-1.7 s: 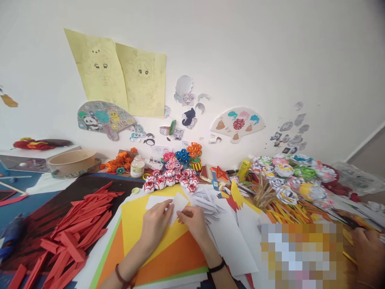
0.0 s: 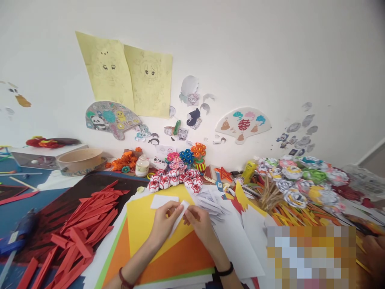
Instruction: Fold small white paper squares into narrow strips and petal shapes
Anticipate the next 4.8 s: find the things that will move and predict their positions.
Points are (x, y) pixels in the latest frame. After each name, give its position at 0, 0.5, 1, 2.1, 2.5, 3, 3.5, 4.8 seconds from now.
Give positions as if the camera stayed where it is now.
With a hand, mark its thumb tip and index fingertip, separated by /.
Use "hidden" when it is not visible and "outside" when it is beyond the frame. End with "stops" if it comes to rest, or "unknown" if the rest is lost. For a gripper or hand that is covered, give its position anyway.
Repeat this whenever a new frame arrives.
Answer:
small white paper piece: (179, 217) (178, 220) (178, 223) (182, 229) (183, 224) (183, 221) (187, 217) (173, 237)
left hand: (183, 205)/(184, 210) (183, 206)/(182, 212) (184, 207)/(182, 215) (184, 207)/(183, 217) (185, 208)/(185, 220) (187, 209)/(185, 222) (188, 212)/(185, 226) (178, 223)/(178, 231)
right hand: (186, 210)/(184, 218) (187, 209)/(186, 211) (187, 209)/(187, 214) (187, 211)/(188, 216) (189, 209)/(189, 215) (192, 207)/(192, 212) (195, 204)/(195, 209) (178, 217)/(181, 224)

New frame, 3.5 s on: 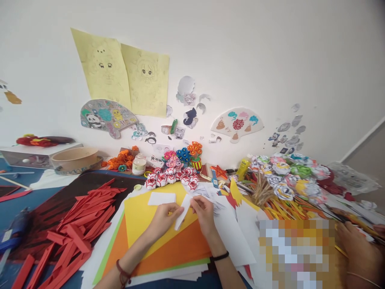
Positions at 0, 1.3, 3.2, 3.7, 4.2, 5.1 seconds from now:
small white paper piece: (183, 211) (171, 230) (178, 215) (179, 221) (178, 220) (175, 222)
left hand: (185, 207)/(182, 220) (175, 216)/(175, 225) (169, 214)/(167, 220) (171, 217)/(168, 225) (171, 216)/(167, 223) (169, 215)/(167, 220)
right hand: (191, 199)/(191, 204) (175, 212)/(178, 218) unknown

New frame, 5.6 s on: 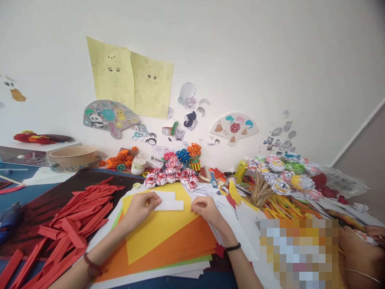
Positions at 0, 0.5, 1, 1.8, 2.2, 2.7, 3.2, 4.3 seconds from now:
small white paper piece: (168, 206) (181, 209) (179, 212) (172, 225) (178, 222) stops
left hand: (162, 199)/(159, 207) (177, 209)/(176, 216) (176, 213)/(178, 209) (171, 206)/(172, 210) (175, 209)/(178, 207) (176, 205)/(175, 207) (176, 205)/(173, 209) (173, 202)/(173, 208)
right hand: (192, 207)/(191, 212) (183, 206)/(179, 204) (183, 205)/(180, 211) (174, 214)/(174, 220) (177, 208)/(178, 216) (175, 211)/(173, 216) (175, 210)/(183, 221) (175, 210)/(182, 222)

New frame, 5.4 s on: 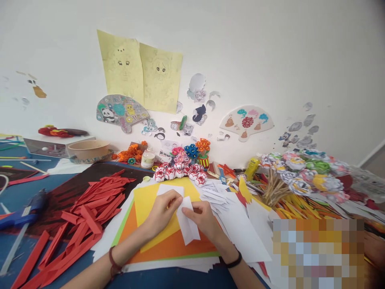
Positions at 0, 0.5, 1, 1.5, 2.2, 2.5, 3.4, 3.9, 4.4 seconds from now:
small white paper piece: (188, 221) (189, 219) (191, 220) (191, 191) (191, 194) (187, 193) (190, 191) (192, 194) (193, 196)
left hand: (182, 197)/(180, 207) (183, 201)/(178, 210) (184, 202)/(181, 209) (183, 197)/(178, 203) (179, 207)/(187, 203) (177, 205)/(186, 210) (182, 202)/(183, 200) (183, 198)/(180, 204) (183, 200)/(179, 208)
right hand: (184, 209)/(198, 216) (186, 207)/(195, 218) (185, 209)/(190, 217) (188, 200)/(186, 198) (191, 201)/(195, 211) (189, 203)/(189, 210) (189, 201)/(185, 202) (186, 205)/(182, 201) (185, 205)/(182, 203)

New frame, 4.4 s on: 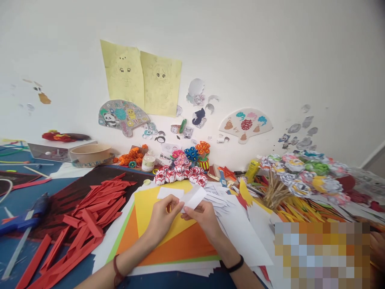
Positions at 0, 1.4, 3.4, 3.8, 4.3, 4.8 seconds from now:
small white paper piece: (193, 198) (194, 197) (187, 217) stops
right hand: (185, 208)/(183, 206) (187, 207)/(186, 209) (185, 208)/(186, 218) (185, 207)/(188, 219) stops

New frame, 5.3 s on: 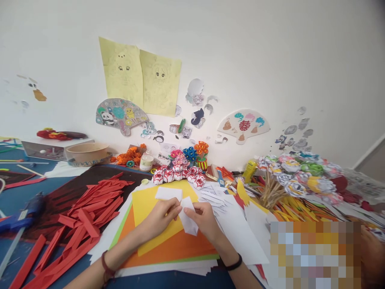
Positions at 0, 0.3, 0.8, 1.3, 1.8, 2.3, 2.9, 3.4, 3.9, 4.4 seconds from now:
small white paper piece: (188, 217) (187, 219) (185, 204) (188, 195) (186, 195) (186, 199) (189, 195) stops
left hand: (181, 206)/(176, 217) (182, 205)/(176, 215) (179, 200)/(175, 203) (185, 204)/(180, 209) (187, 208)/(182, 211) (177, 211)/(184, 216) (182, 201)/(180, 207) (183, 202)/(178, 208) (181, 200)/(179, 211) (185, 207)/(184, 218)
right hand: (185, 208)/(192, 220) (184, 210)/(192, 220) (192, 199)/(188, 200) (186, 203)/(185, 209) (187, 202)/(186, 211) (188, 207)/(190, 217) (184, 207)/(181, 205) (184, 207)/(180, 208) (185, 207)/(183, 210) (188, 205)/(187, 211)

